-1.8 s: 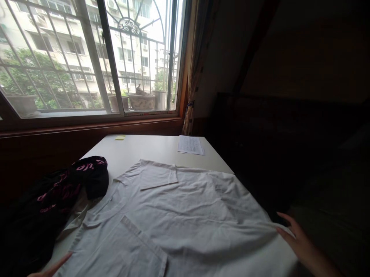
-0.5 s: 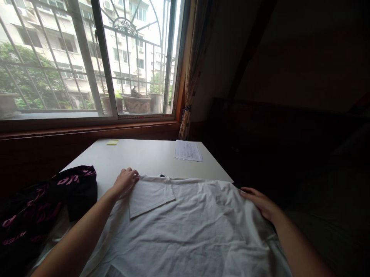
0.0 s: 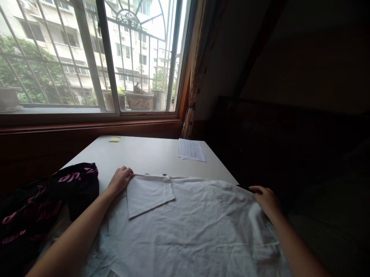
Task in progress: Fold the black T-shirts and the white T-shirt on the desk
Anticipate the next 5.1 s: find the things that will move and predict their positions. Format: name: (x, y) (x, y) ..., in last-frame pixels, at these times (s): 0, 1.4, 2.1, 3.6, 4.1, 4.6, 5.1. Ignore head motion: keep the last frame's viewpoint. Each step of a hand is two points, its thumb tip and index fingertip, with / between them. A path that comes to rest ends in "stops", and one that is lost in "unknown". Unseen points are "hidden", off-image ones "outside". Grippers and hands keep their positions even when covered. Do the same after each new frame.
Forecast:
white T-shirt: (182, 229) (176, 226) (176, 224) (176, 229) stops
left hand: (133, 174)/(133, 175) (125, 176)/(133, 173) (125, 172)/(129, 172) (135, 183)/(134, 171) (129, 182)/(133, 174) (138, 179)/(142, 176) (129, 188)/(132, 182)
right hand: (254, 193)/(248, 187) (170, 176)/(165, 176) (173, 174)/(169, 175) (168, 180)/(171, 174) (170, 190)/(168, 183) (170, 180)/(166, 178) (170, 189)/(169, 190)

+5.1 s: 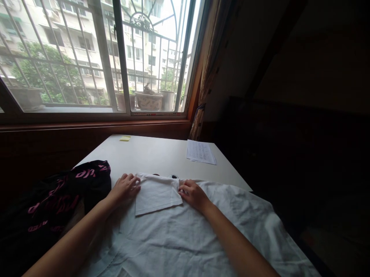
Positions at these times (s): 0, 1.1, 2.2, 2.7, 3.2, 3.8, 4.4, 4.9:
left hand: (139, 187)/(141, 182) (142, 195)/(143, 187) (159, 189)/(162, 180) (153, 182)/(153, 173) (158, 188)/(160, 179) (144, 182)/(144, 173) stops
right hand: (180, 192)/(179, 192) (180, 205)/(182, 209) (168, 195)/(166, 185) (187, 190)/(182, 184) (185, 190)/(180, 181) (239, 184)/(238, 184) (255, 190)/(257, 195) (254, 191)/(258, 204)

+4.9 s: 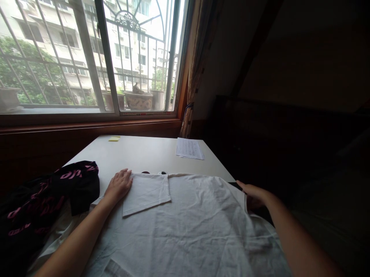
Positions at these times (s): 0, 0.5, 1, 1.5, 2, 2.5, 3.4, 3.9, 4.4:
white T-shirt: (175, 229) (175, 229) (176, 229) (177, 224) (173, 215) (174, 218) stops
left hand: (131, 179)/(131, 171) (131, 179)/(132, 172) (127, 176)/(126, 168) (124, 171)/(124, 172) (119, 165)/(118, 166) (141, 172)/(144, 167) (146, 174)/(146, 166) unknown

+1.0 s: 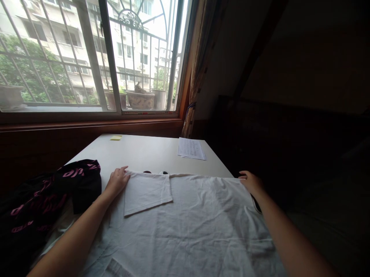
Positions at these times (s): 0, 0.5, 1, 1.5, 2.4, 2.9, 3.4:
white T-shirt: (177, 229) (178, 224) (174, 215) (175, 218) stops
left hand: (129, 175)/(128, 168) (126, 170)/(126, 171) (120, 164)/(120, 166) (143, 171)/(145, 167) (147, 173)/(147, 166) unknown
right hand: (242, 180)/(239, 173) (236, 169)/(234, 168) (228, 162)/(226, 161) (194, 170)/(191, 167) (164, 178)/(164, 169) (171, 176)/(174, 168) (182, 177)/(186, 169)

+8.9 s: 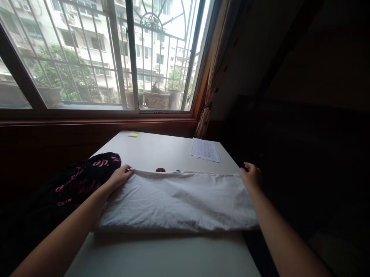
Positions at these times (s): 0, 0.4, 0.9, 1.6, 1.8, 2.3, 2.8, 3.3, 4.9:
white T-shirt: (184, 202) (183, 202) (182, 202) (181, 204) (182, 203) (182, 202) (184, 202) (183, 201) (166, 239)
left hand: (136, 171)/(133, 171) (135, 171)/(135, 169) (131, 169)/(130, 162) (112, 207)/(116, 207) (118, 192)/(119, 191) (134, 169)/(133, 166) (137, 170)/(137, 170) (137, 169)/(135, 168) unknown
right hand: (243, 165)/(242, 163) (174, 177)/(172, 172) (171, 174)/(169, 174) (181, 192)/(180, 192) (180, 184)/(179, 184) (171, 172)/(169, 170) (171, 173)/(170, 173) (175, 171)/(177, 171) (227, 194)/(226, 190)

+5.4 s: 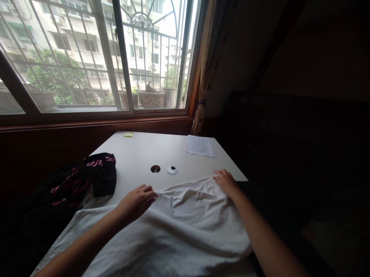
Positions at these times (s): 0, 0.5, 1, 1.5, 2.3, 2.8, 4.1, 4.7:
left hand: (154, 198)/(158, 200) (164, 195)/(164, 194) (162, 194)/(160, 193) (160, 193)/(160, 192) (159, 190)/(160, 187) (166, 191)/(166, 188) (185, 199)/(187, 185) (166, 197)/(169, 184)
right hand: (215, 177)/(213, 173) (214, 179)/(213, 179) (222, 174)/(222, 174) (220, 176)/(224, 172) (220, 175)/(219, 175) (217, 176)/(221, 175) (238, 203)/(234, 191) (242, 204)/(240, 195)

